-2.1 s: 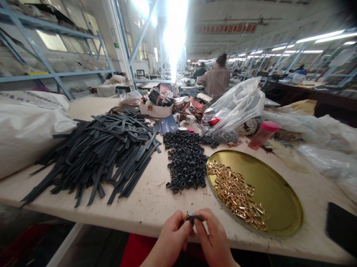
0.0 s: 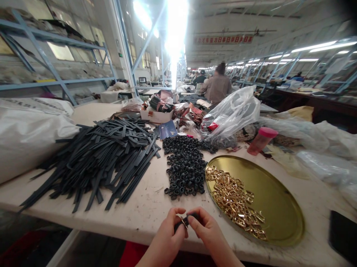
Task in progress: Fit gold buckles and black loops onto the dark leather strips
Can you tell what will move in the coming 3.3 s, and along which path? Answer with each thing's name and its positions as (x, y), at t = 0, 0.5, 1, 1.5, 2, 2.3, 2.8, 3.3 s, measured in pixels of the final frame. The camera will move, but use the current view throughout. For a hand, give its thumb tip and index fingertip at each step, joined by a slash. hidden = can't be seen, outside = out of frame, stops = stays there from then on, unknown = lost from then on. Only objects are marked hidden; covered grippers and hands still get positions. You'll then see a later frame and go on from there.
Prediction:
dark leather strip: (186, 221) (183, 224) (184, 226) (188, 248) (190, 256) (191, 252) (187, 248) (189, 249)
gold buckle: (183, 220) (190, 217) (196, 215) (204, 243) (207, 250) hidden hidden hidden
small black loop: (190, 217) (185, 222) (187, 223) hidden hidden hidden (190, 246) hidden
left hand: (184, 225)/(185, 216) (184, 223)/(178, 221) (188, 230)/(184, 227) (189, 253)/(190, 245) (189, 262)/(192, 242) (190, 254)/(193, 236) (185, 254)/(188, 260) (187, 253)/outside
right hand: (190, 217)/(188, 220) (185, 216)/(182, 225) (189, 213)/(195, 219) (191, 244)/(191, 249) (193, 249)/(193, 253) (196, 245)/(195, 250) (192, 236)/(192, 244) (192, 245)/(192, 251)

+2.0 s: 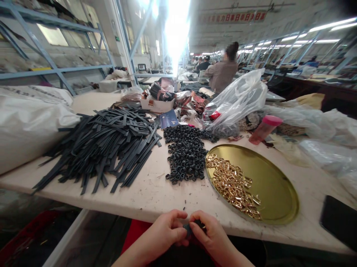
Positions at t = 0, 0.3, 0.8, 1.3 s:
left hand: (186, 235)/(190, 219) (188, 228)/(191, 215) (183, 229)/(186, 233) (185, 227)/(185, 240)
right hand: (191, 225)/(190, 228) (193, 221)/(192, 225) (190, 215)/(190, 221) (190, 221)/(190, 227)

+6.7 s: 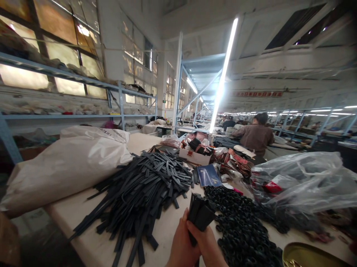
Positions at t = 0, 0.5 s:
bunch of dark leather strips: (199, 217) (188, 248)
left hand: (200, 236)/(188, 208) (181, 238)/(172, 220)
right hand: (189, 220)/(188, 215) (195, 249)/(192, 244)

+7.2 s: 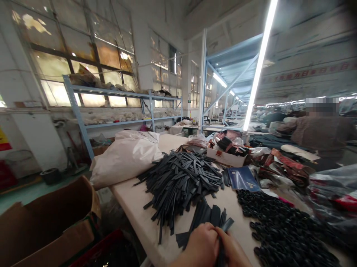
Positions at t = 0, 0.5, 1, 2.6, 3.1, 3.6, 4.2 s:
bunch of dark leather strips: (192, 228) (201, 224) (205, 233) stops
bunch of dark leather strips: (215, 226) (211, 227) (211, 235) (217, 237) stops
left hand: (215, 236)/(217, 234) (197, 229)/(199, 222) (154, 194)/(153, 195) outside outside outside outside

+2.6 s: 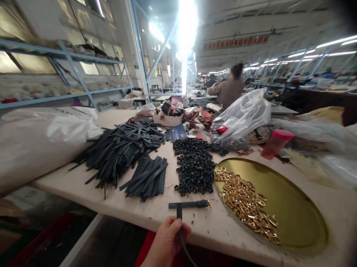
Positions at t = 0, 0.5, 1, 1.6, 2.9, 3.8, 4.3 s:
dark leather strip: (181, 230) (160, 216) (162, 212) (172, 214) (188, 216) (183, 225) (187, 219)
small black loop: hidden hidden (175, 186) (186, 198) (190, 211) (194, 214) (193, 211)
left hand: (183, 220)/(181, 224) (165, 196)/(167, 200) (167, 205)/(169, 198) (174, 217)/(179, 211) (188, 216)/(191, 228) (183, 217)/(189, 228) (188, 216)/(193, 225)

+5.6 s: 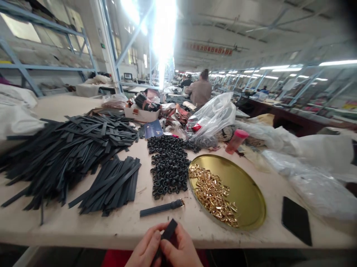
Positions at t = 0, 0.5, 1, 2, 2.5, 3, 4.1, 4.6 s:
dark leather strip: (166, 235) (170, 223) (173, 213) (159, 229) (161, 230) (165, 221) (168, 241) (162, 213)
gold buckle: hidden (201, 189) (200, 192) (171, 223) (165, 223) (160, 227) hidden hidden
right hand: (161, 243)/(160, 234) (204, 197)/(201, 193) (199, 192)/(202, 197) (173, 223)/(174, 218) (167, 220)/(165, 220) (165, 219)/(164, 226) (165, 247)/(166, 252) (176, 187)/(175, 191)

